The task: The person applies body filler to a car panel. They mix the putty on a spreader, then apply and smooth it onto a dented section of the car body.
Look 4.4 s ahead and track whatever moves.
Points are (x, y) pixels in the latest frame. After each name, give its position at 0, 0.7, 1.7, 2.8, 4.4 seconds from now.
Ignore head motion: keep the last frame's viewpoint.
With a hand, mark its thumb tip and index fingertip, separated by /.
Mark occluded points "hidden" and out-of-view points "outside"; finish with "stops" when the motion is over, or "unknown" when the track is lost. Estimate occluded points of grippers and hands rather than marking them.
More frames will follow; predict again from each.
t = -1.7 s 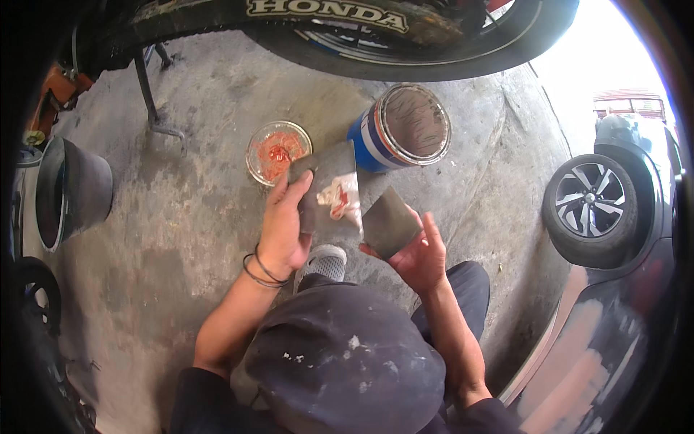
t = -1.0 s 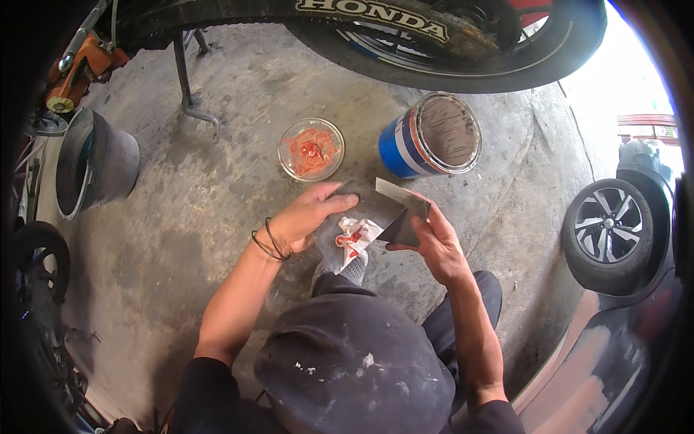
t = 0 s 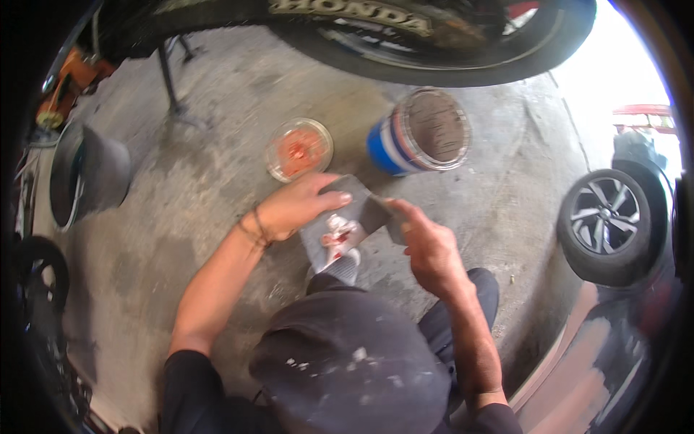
large metal mixing plate with putty: (336, 222) (322, 220) (285, 208) (349, 215) (342, 212)
small metal putty spreader: (385, 218) (405, 229) (399, 232) (427, 193) (413, 235)
left hand: (348, 201)/(355, 197) (330, 189)/(339, 180) (272, 189)/(278, 175) (334, 192)/(330, 177) (330, 194)/(337, 186)
right hand: (405, 232)/(390, 204) (425, 241)/(416, 220) (400, 250)/(404, 231) (459, 192)/(437, 182) (406, 262)/(402, 239)

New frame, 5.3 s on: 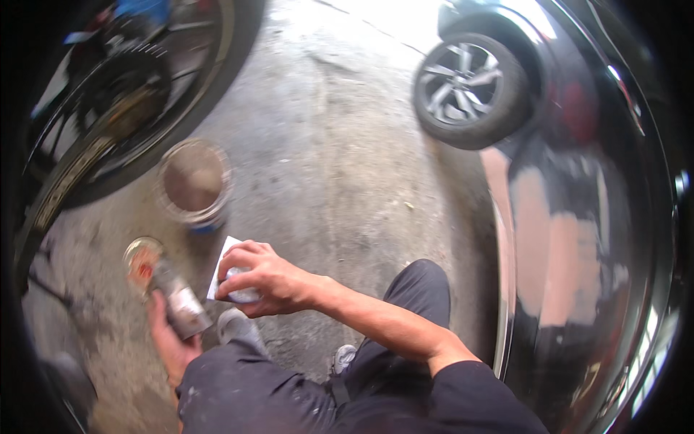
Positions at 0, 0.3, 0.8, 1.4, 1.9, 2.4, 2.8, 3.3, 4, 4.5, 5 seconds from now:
large metal mixing plate with putty: (180, 297) (152, 217) (445, 171) (425, 219) (445, 209) (432, 262) (425, 267) (389, 239) (406, 256) (418, 262) (407, 257)
small metal putty spreader: (231, 272) (348, 262) (442, 255) (449, 287) (453, 309) (478, 251) (442, 267) (436, 279) (458, 260) (440, 276) (451, 266)
left hand: (153, 292)/(164, 282) (127, 216)/(151, 208) (448, 141)/(453, 149) (411, 199)/(418, 198) (435, 190)/(437, 189) (430, 240)/(424, 240) (423, 248)/(420, 249) (380, 216)/(383, 219) (404, 241)/(404, 237) (414, 248)/(415, 244) (400, 238)/(384, 232)
right hand: (254, 308)/(229, 297) (346, 294)/(337, 278) (439, 263)/(436, 247) (468, 241)/(464, 229) (451, 313)/(446, 309) (471, 259)/(471, 243) (434, 280)/(433, 263) (429, 304)/(428, 286) (455, 281)/(459, 263) (436, 296)/(437, 280) (441, 286)/(444, 269)

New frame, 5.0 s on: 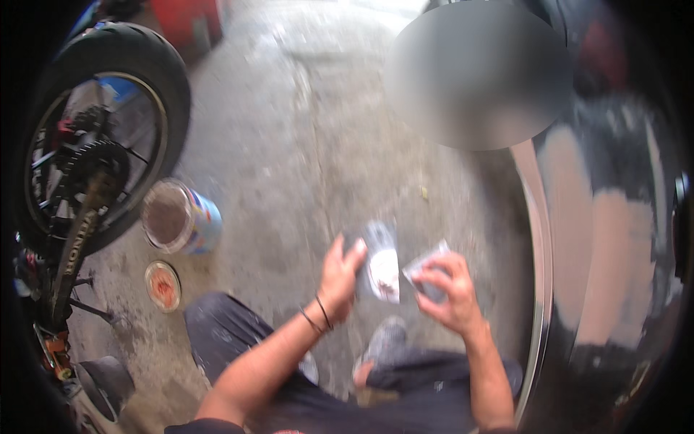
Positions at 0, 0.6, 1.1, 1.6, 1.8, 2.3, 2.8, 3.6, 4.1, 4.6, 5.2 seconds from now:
large metal mixing plate with putty: (378, 263) (361, 228) (378, 259) (372, 250) (360, 255) (354, 242) (365, 252) (366, 263) (369, 263) (366, 267) (344, 246)
small metal putty spreader: (429, 273) (411, 291) (437, 273) (401, 298) (415, 275) (390, 293) (434, 268) (418, 277) (397, 279) (416, 267) (385, 295)
left hand: (361, 243)/(355, 234) (356, 222)/(356, 211) (371, 241)/(375, 231) (360, 237)/(366, 228) (345, 236)/(353, 227) (344, 232)/(344, 219) (353, 238)/(359, 227) (357, 243)/(361, 235) (361, 248)/(364, 240) (363, 249)/(368, 239) (337, 228)/(342, 224)
right hand: (419, 297)/(415, 278) (399, 319)/(392, 301) (426, 299)/(423, 279) (392, 325)/(385, 301) (409, 301)/(400, 277) (378, 323)/(372, 308) (418, 295)/(415, 272) (416, 304)/(407, 282) (396, 304)/(391, 288) (410, 290)/(403, 272) (382, 325)/(373, 311)

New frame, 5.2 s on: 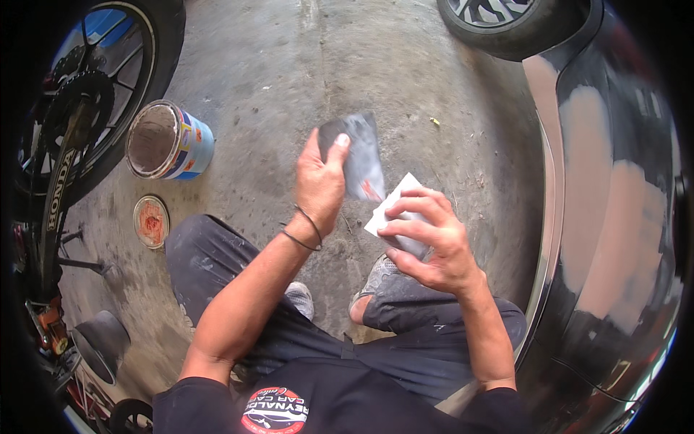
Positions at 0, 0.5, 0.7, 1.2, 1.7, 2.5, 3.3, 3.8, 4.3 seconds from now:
large metal mixing plate with putty: (355, 157) (386, 177) (390, 182) (388, 175) (375, 174) (362, 154) (388, 178) (367, 168) (390, 187)
small metal putty spreader: (400, 217) (422, 200) (428, 195) (415, 195) (442, 184) (401, 217) (416, 196) (405, 201) (422, 191)
left hand: (348, 136)/(353, 133) (379, 159)/(383, 151) (383, 160)/(387, 152) (381, 157)/(386, 149) (371, 152)/(378, 143) (356, 135)/(358, 131) (379, 159)/(383, 150) (357, 147)/(365, 139) (390, 172)/(394, 163)
right hand: (395, 252)/(387, 234) (419, 230)/(418, 210) (420, 223)/(423, 207) (413, 228)/(408, 208) (435, 208)/(427, 184) (396, 254)/(385, 232) (407, 227)/(405, 209) (401, 237)/(391, 212) (410, 216)/(403, 196)

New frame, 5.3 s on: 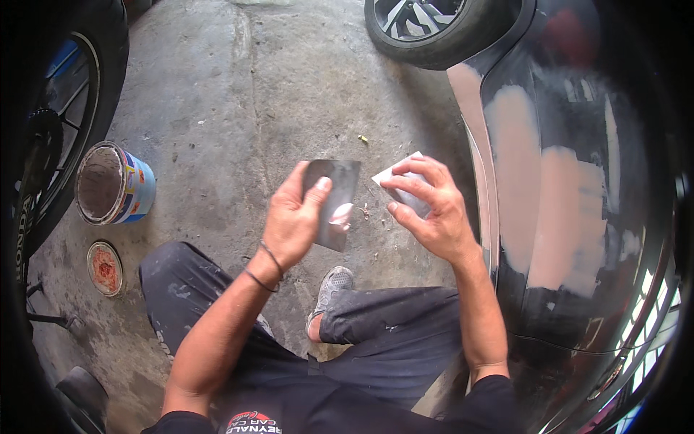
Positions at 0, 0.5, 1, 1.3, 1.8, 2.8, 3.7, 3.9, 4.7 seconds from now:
large metal mixing plate with putty: (333, 203) (325, 135) (349, 149) (355, 147) (352, 147) (327, 128) (360, 148) (360, 147) (408, 125)
small metal putty spreader: (406, 186) (388, 205) (430, 154) (395, 156) (388, 155) (389, 186) (396, 150) (402, 175) (436, 140)
left hand: (325, 178)/(329, 169) (310, 115)/(308, 104) (337, 127)/(343, 116) (344, 125)/(347, 112) (345, 122)/(349, 111) (316, 113)/(316, 104) (349, 130)/(354, 119) (353, 131)/(358, 120) (406, 110)/(397, 103)
right hand: (391, 212)/(384, 187) (385, 243)/(368, 223) (431, 192)/(413, 166) (402, 192)/(391, 172) (392, 189)/(380, 167) (390, 220)/(373, 206) (403, 193)/(389, 174) (405, 213)/(389, 186) (429, 151)/(420, 139)

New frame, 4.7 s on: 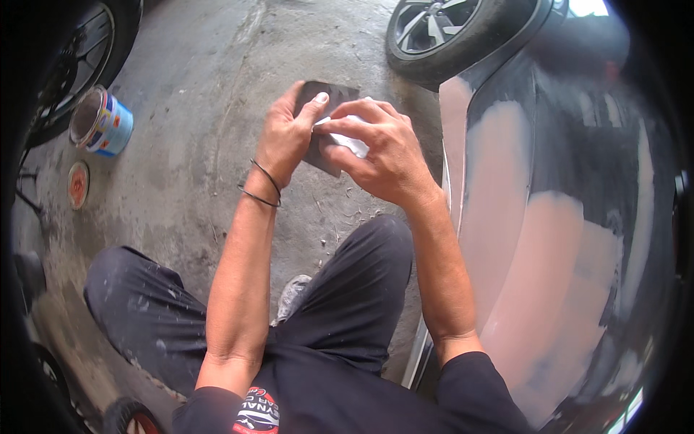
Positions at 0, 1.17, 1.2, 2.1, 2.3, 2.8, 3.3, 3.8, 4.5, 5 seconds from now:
large metal mixing plate with putty: (326, 117) (337, 118) (338, 118) (286, 122) (289, 122) (289, 122) (297, 122) (295, 121) (292, 119) (295, 114)
small metal putty spreader: (347, 136) (371, 111) (366, 111) (468, 142) (469, 144) (464, 138) (459, 149) (467, 134) (456, 139) (471, 117)
left hand: (319, 95)/(322, 91) (322, 98)/(330, 90) (323, 98)/(332, 90) (261, 100)/(270, 91) (264, 103)/(272, 93) (271, 102)/(281, 94) (279, 101)/(292, 94) (278, 101)/(288, 93) stops
right hand: (333, 148)/(321, 130) (393, 140)/(362, 127) (390, 141)/(359, 128) (492, 135)/(466, 154) (484, 145)/(466, 164) (480, 141)/(463, 159) (471, 150)/(459, 166) (484, 136)/(466, 154) (469, 139)/(456, 155) (488, 119)/(470, 136)

